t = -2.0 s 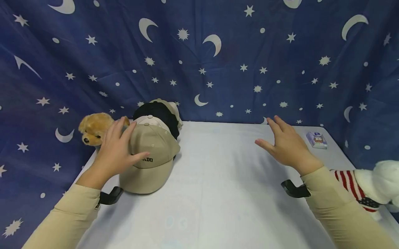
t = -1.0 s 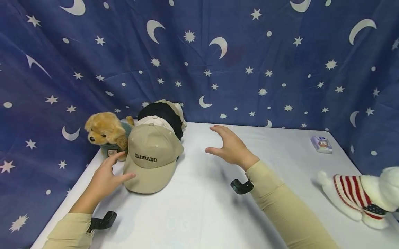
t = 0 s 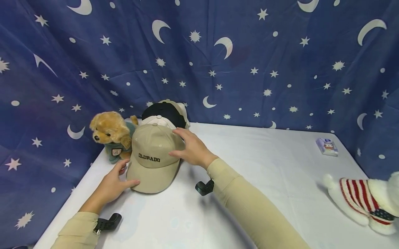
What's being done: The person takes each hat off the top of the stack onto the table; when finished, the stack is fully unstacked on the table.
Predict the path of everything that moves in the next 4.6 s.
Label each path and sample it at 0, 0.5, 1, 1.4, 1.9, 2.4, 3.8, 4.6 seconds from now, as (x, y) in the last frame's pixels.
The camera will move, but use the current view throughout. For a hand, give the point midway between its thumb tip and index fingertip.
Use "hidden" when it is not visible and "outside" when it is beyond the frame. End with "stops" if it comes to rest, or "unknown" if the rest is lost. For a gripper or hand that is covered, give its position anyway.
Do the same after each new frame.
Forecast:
khaki Colorado cap: (155, 158) (154, 159) (154, 160) (153, 163) (156, 164) (167, 165) (208, 160) (244, 160)
left hand: (135, 169) (136, 170) (135, 171) (136, 171) (138, 172) (148, 172) (186, 166) (222, 166)
right hand: (171, 141) (166, 143) (166, 146) (167, 146) (171, 144) (180, 142) (225, 135) (258, 134)

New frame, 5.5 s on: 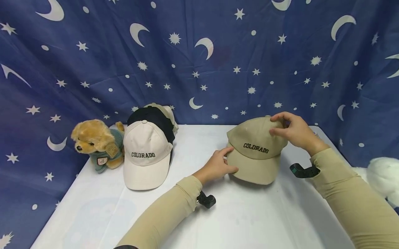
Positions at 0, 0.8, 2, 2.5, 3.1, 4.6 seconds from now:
khaki Colorado cap: (256, 150) (265, 143) (274, 137) (277, 135) stops
left hand: (235, 158) (246, 151) (256, 147) (263, 148) (261, 147) (196, 141)
right hand: (269, 126) (278, 121) (285, 116) (286, 113) (290, 112) (239, 127)

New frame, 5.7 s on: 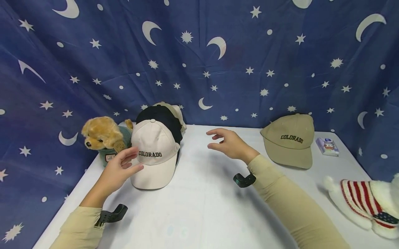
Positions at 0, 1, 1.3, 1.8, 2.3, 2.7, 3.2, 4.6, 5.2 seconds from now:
white Colorado cap: (154, 154) (154, 154) (153, 154) (153, 154) (152, 156) (152, 156) (152, 159) (190, 149) (223, 147)
left hand: (140, 156) (134, 166) (135, 167) (136, 168) (135, 168) (135, 167) (135, 169) (169, 160) (201, 157)
right hand: (207, 140) (177, 143) (172, 145) (168, 147) (165, 146) (161, 141) (159, 141) (205, 124) (240, 123)

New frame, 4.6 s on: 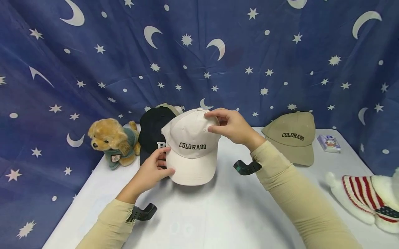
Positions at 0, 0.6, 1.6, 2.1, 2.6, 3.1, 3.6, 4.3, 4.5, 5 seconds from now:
white Colorado cap: (192, 147) (224, 145) (243, 137) (245, 135) (248, 135) (251, 134) (250, 134) stops
left hand: (172, 159) (204, 156) (226, 147) (229, 145) (233, 147) (237, 146) stops
right hand: (206, 123) (240, 122) (257, 116) (258, 116) (259, 115) (262, 114) (260, 114) (259, 114) (260, 114) (265, 116)

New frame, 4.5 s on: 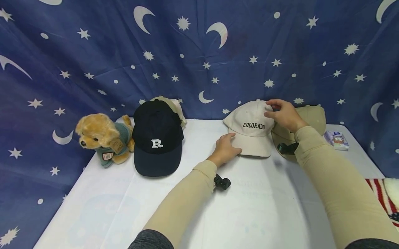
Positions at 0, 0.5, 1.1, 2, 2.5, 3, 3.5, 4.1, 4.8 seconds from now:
left hand: (237, 141) (239, 142) (229, 138) (188, 147) (162, 154) (145, 158) (141, 161) stops
right hand: (264, 109) (270, 112) (270, 121) (248, 139) (227, 142) (209, 140) (192, 132) (176, 129) (168, 131)

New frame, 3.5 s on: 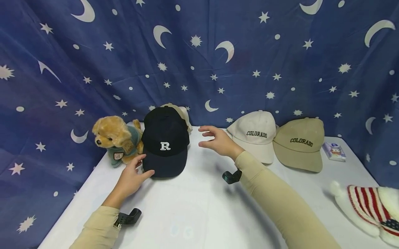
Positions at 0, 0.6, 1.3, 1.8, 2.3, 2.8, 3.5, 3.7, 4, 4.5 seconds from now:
navy cap with white R: (166, 143) (166, 143) (166, 148) (165, 151) (174, 151) (197, 158) (237, 170) (248, 172) (262, 175) (284, 180)
left hand: (149, 162) (148, 162) (150, 163) (149, 165) (158, 166) (176, 172) (215, 182) (225, 184) (238, 188) (259, 189)
right hand: (198, 137) (184, 133) (176, 135) (177, 136) (191, 134) (212, 140) (256, 150) (267, 152) (281, 154) (305, 158)

